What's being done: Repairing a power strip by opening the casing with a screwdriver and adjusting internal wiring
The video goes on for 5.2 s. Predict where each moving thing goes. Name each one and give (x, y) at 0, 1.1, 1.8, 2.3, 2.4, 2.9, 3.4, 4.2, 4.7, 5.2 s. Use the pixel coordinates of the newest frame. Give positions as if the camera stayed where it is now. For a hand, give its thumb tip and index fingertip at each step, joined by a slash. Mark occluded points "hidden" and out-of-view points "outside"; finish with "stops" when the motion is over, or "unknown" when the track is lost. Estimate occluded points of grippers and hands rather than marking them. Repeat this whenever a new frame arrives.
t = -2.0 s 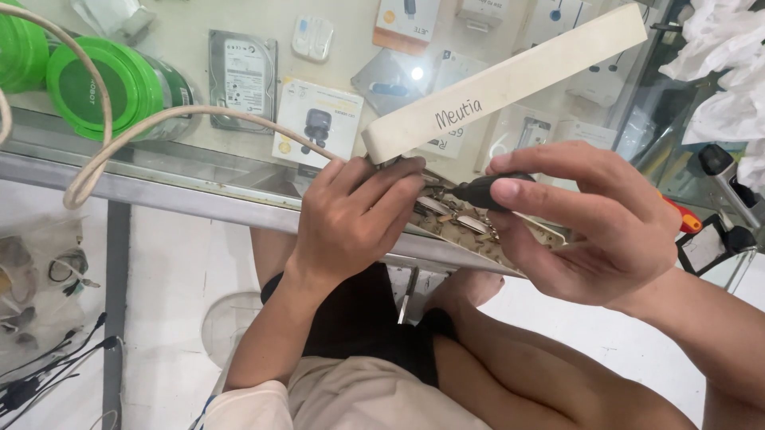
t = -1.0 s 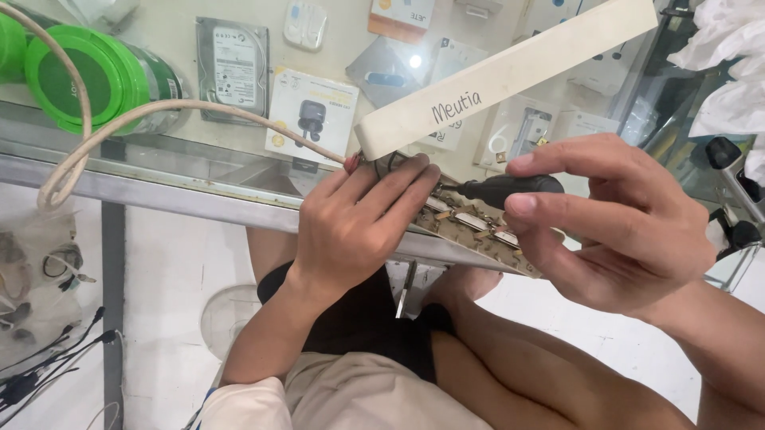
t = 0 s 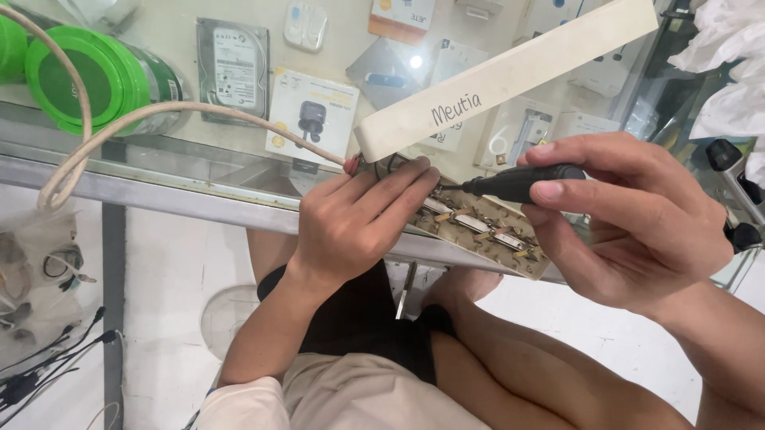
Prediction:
black screwdriver: (516, 184) (522, 206) (491, 203) (498, 198) (496, 196) (503, 193) (550, 168) (589, 188) stops
right hand: (541, 192)/(545, 190) (505, 229)/(517, 219) (465, 227)/(476, 208) (509, 217)/(511, 213) (510, 223)/(503, 215) (505, 202)/(512, 184) (530, 175)/(523, 142) (439, 190)/(447, 181) (450, 187)/(451, 184) (458, 199)/(457, 196)

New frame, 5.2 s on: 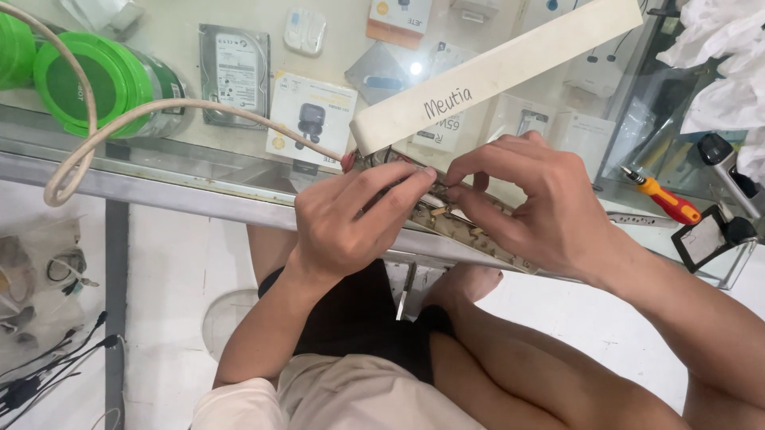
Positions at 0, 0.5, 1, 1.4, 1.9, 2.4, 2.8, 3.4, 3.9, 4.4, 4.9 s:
small metal screw: hidden (447, 205) (439, 206) (446, 188) (458, 197) (471, 185) (468, 186) (457, 189) (444, 194) hidden hidden
left hand: (410, 173)/(427, 173) (415, 185)/(437, 186) (410, 192)/(429, 193) (416, 185)/(429, 185) (423, 185)/(431, 182) (451, 213)/(443, 191) (444, 203)/(443, 193) (440, 204)/(445, 197) (426, 202)/(432, 193) (425, 200)/(433, 201) (423, 209)/(424, 211)
right hand: (452, 190)/(451, 188) (450, 210)/(449, 210) (443, 213)/(443, 207) (451, 190)/(456, 191) (470, 202)/(469, 198) (477, 194)/(482, 185) (474, 196)/(480, 185) (465, 195)/(467, 189) (458, 185)/(448, 187) (454, 190)/(448, 192) (448, 205)/(441, 203)

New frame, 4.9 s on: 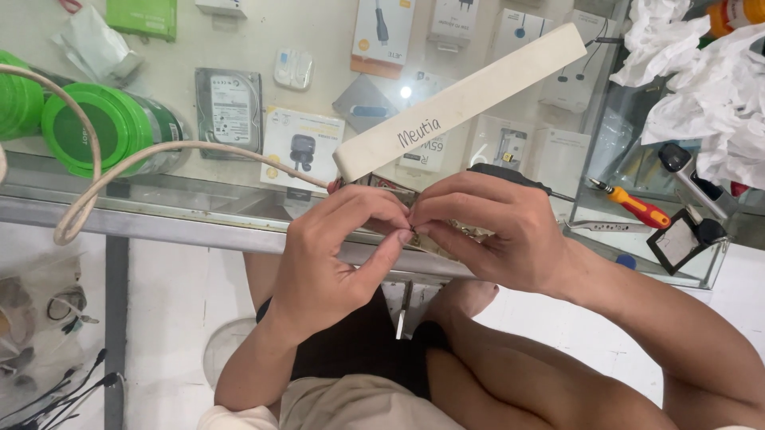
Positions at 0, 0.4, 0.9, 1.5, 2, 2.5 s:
small metal screw: hidden hidden (409, 239) (412, 229) (418, 225) (419, 231)
left hand: (401, 228)/(401, 230) (398, 230)/(396, 234) (394, 224)/(394, 232) (394, 223)/(399, 218) (347, 204)/(348, 206) unknown
right hand: (423, 223)/(417, 222) (422, 230)/(414, 226) (415, 234)/(410, 237) (418, 226)/(412, 225) (423, 220)/(419, 222) (422, 227)/(417, 230)

